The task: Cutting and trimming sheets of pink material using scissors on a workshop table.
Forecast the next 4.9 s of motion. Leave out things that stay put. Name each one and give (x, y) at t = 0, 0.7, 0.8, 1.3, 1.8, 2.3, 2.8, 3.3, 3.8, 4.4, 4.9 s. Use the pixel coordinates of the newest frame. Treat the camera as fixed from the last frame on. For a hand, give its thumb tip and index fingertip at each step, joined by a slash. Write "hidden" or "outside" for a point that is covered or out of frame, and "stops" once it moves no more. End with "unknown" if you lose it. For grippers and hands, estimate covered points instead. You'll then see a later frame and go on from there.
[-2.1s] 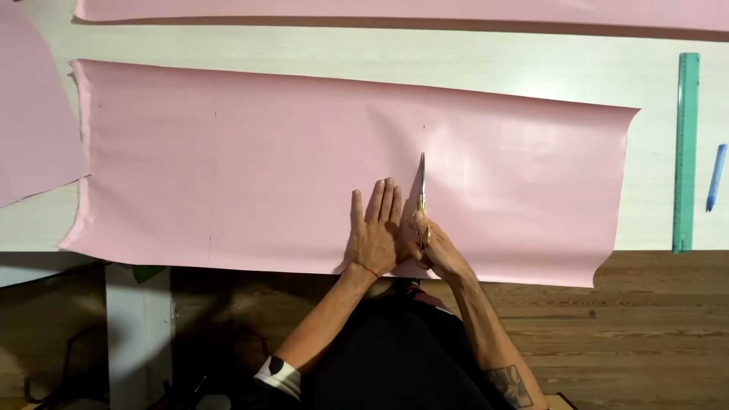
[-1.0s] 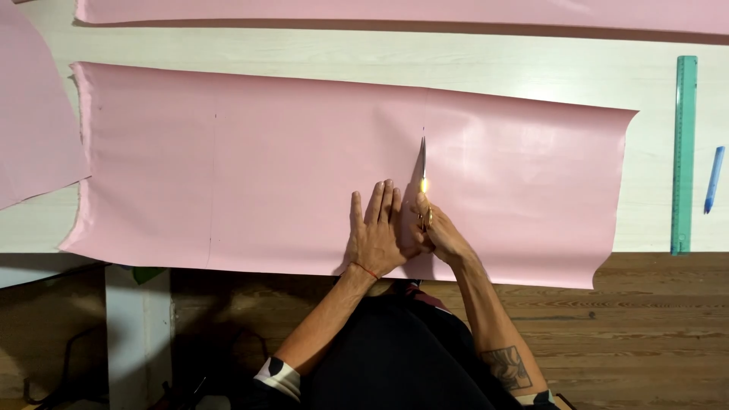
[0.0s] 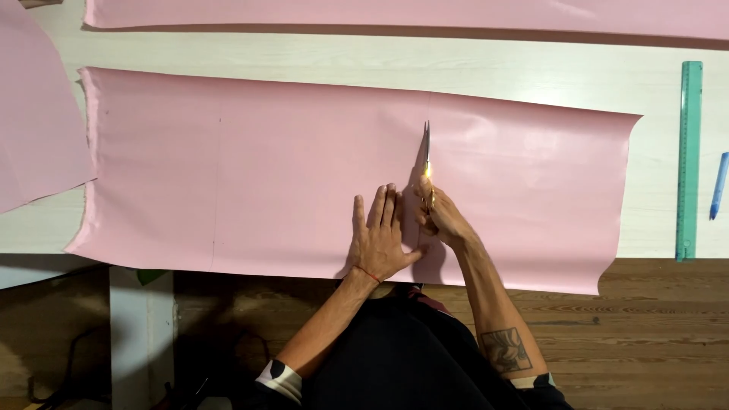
gold-handled scissors: (427, 172) (429, 155) (429, 152) (427, 137) (428, 122) (479, 167) (498, 210) (460, 259) (429, 343) (448, 315) (304, 274)
square pink sheet: (524, 196) (524, 196) (524, 196) (524, 196) (524, 196) (528, 208) (518, 196) (536, 131) stops
left hand: (426, 251)/(395, 197) (427, 251)/(398, 205) (427, 250)/(397, 201) (425, 248)/(395, 196) (424, 248)/(393, 193) (421, 253)/(394, 195) (426, 243)/(392, 190) (419, 254)/(417, 228) (460, 304)/(459, 283) (392, 335)/(393, 317) (276, 285)/(288, 270)
right hand: (426, 178)/(413, 194) (426, 159)/(413, 182) (428, 157)/(415, 175) (425, 140)/(421, 168) (425, 127)/(425, 154) (460, 176)/(456, 184) (469, 236)/(485, 225) (436, 276)/(438, 272) (428, 360)/(444, 350) (422, 322)/(424, 318) (280, 290)/(286, 280)

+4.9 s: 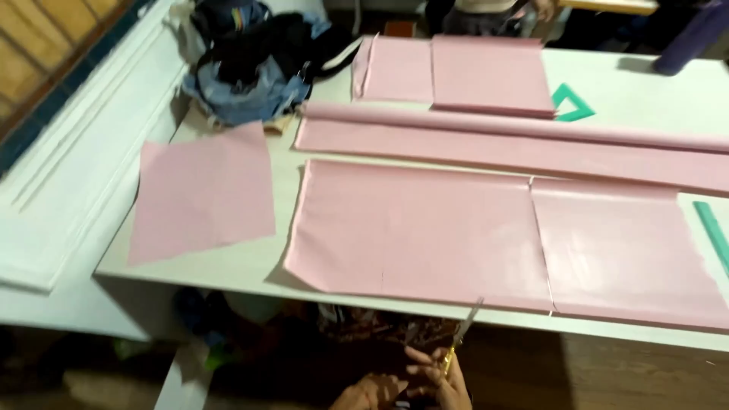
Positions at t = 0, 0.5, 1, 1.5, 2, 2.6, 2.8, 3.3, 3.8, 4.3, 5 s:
gold-handled scissors: (454, 346) (409, 334) (545, 381) (564, 339) (389, 355) (396, 356) (408, 344) (389, 355) (373, 372) (373, 364) (374, 359)
left hand: (387, 399)/(398, 384) (386, 385)/(393, 363) (379, 394)/(387, 374) (380, 397)/(386, 373) (378, 405)/(380, 379) (385, 402)/(388, 381) (390, 400)/(394, 368) (379, 359)/(373, 363) (365, 335)/(363, 332) stops
right hand: (430, 362)/(434, 354) (403, 367)/(411, 367) outside/(538, 376) (556, 357)/(536, 355) (379, 385)/(382, 388) (378, 381)/(378, 381) (408, 350)/(400, 361) (406, 351)/(372, 379) (373, 371)/(365, 405) (367, 374)/(366, 398) (368, 371)/(371, 395)

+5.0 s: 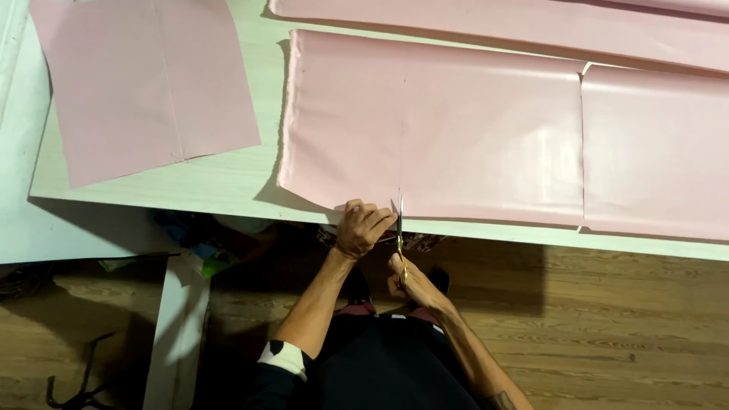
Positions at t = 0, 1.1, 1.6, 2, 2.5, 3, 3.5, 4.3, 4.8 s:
gold-handled scissors: (400, 243) (400, 242) (398, 242) (396, 243) (398, 238) (398, 233) stops
left hand: (393, 221)/(393, 214) (394, 221)/(394, 214) (391, 220)/(392, 214) (390, 218)/(391, 213) (391, 220)/(391, 213) (391, 222)/(391, 216) (388, 220)/(387, 217) (388, 223)/(387, 219) (378, 227)/(383, 219)
right hand: (397, 256)/(396, 273) (396, 256)/(397, 273) (394, 255)/(389, 272) (389, 258)/(392, 274) (392, 250)/(394, 267) (394, 243)/(390, 260) (394, 238)/(387, 257) (393, 236)/(386, 253) (411, 224)/(396, 250)

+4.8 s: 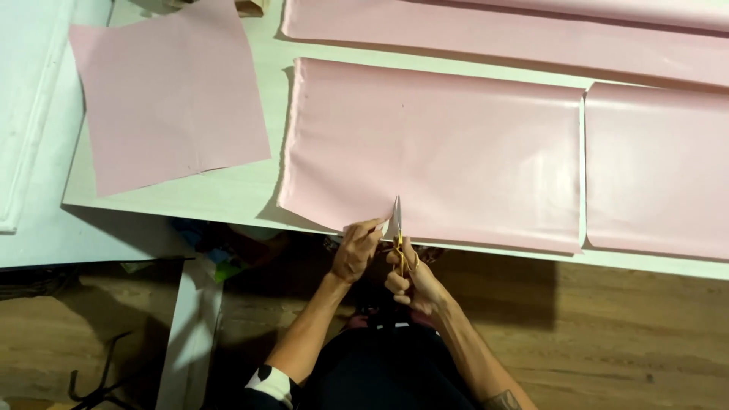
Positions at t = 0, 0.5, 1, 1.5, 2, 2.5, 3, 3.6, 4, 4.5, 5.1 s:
gold-handled scissors: (398, 239) (403, 238) (394, 234) (392, 226) (394, 219) (395, 212) (397, 195) (396, 181) (399, 175) (400, 166) (388, 168)
square pink sheet: (491, 162) (497, 164) (489, 154) (489, 154) (489, 154) (489, 154) (489, 154) (489, 154) (489, 154) (489, 154) (473, 163)
narrow pink sheet with frayed edge: (345, 145) (352, 142) (344, 133) (344, 133) (344, 133) (344, 133) (344, 133) (344, 133) (344, 133) (344, 133) (329, 147)
left hand: (379, 237)/(384, 230) (398, 260)/(400, 239) (387, 246)/(394, 220) (391, 253)/(392, 221) (386, 246)/(392, 217) (381, 248)/(393, 216) (383, 255)/(391, 220) (387, 259)/(393, 224) (385, 257)/(393, 224) (377, 258)/(392, 227) (370, 225)/(367, 205)
right hand: (410, 236)/(395, 261) (417, 231)/(396, 256) (390, 243)/(377, 261) (389, 238)/(377, 252) (392, 227)/(382, 247) (394, 215)/(376, 231) (395, 200)/(376, 218) (396, 183)/(381, 207) (398, 176)/(387, 198) (397, 164)/(389, 188) (391, 162)/(376, 185)

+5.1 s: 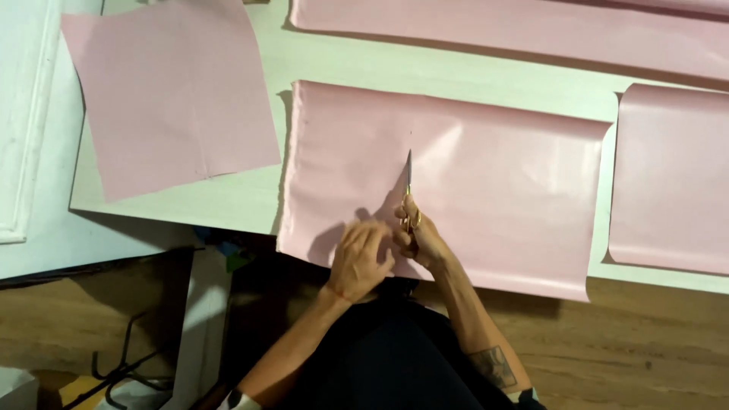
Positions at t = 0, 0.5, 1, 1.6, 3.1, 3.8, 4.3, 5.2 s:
gold-handled scissors: (408, 197) (408, 198) (408, 189) (411, 178) (413, 143) (424, 117) (569, 238) (715, 316)
square pink sheet: (501, 198) (501, 189) (501, 189) (501, 189) (501, 189) (501, 189) (501, 202) (602, 212)
left hand: (389, 254)/(386, 232) (403, 215)/(386, 177) (409, 217)/(386, 176) (421, 226)/(387, 176) (424, 232)/(386, 186) (424, 238)/(387, 183) (418, 224)/(381, 169) (472, 273)/(487, 266)
right hand: (412, 194)/(395, 214) (407, 199)/(401, 226) (410, 194)/(400, 218) (412, 179)/(399, 206) (414, 144)/(407, 170) (422, 117)/(420, 142) (533, 232)/(528, 243) (667, 279)/(693, 302)

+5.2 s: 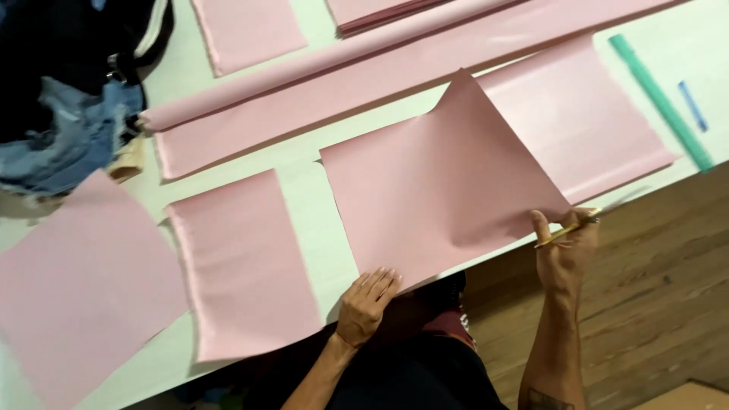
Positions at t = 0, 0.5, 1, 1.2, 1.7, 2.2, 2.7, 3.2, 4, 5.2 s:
gold-handled scissors: (581, 223) (683, 148) (679, 133) (664, 127) (639, 130) (638, 122) (640, 133) (564, 138) (562, 161) (592, 130)
square pink sheet: (439, 188) (545, 121) (545, 115) (544, 117) (535, 131) (548, 142) (536, 150) (476, 153) (474, 168) (457, 166)
square pink sheet: (575, 117) hidden hidden hidden (522, 142) (535, 153) (525, 159) hidden hidden hidden
left hand: (387, 289)/(396, 275) (512, 211)/(512, 206) (493, 184)/(474, 158) (495, 173)/(472, 147) (453, 162)/(439, 149) (463, 172)/(449, 156) (465, 181)/(443, 161) (410, 182)/(384, 168) (401, 197)/(399, 210) (391, 216)/(389, 219)
right hand: (533, 212)/(562, 220) (626, 158)/(651, 156) (628, 152)/(654, 151) (625, 152)/(651, 151) (612, 156)/(621, 160) (602, 150)/(623, 152) (598, 158)/(612, 158) (537, 165)/(541, 161) (542, 183)/(542, 188) (514, 164)/(525, 161)

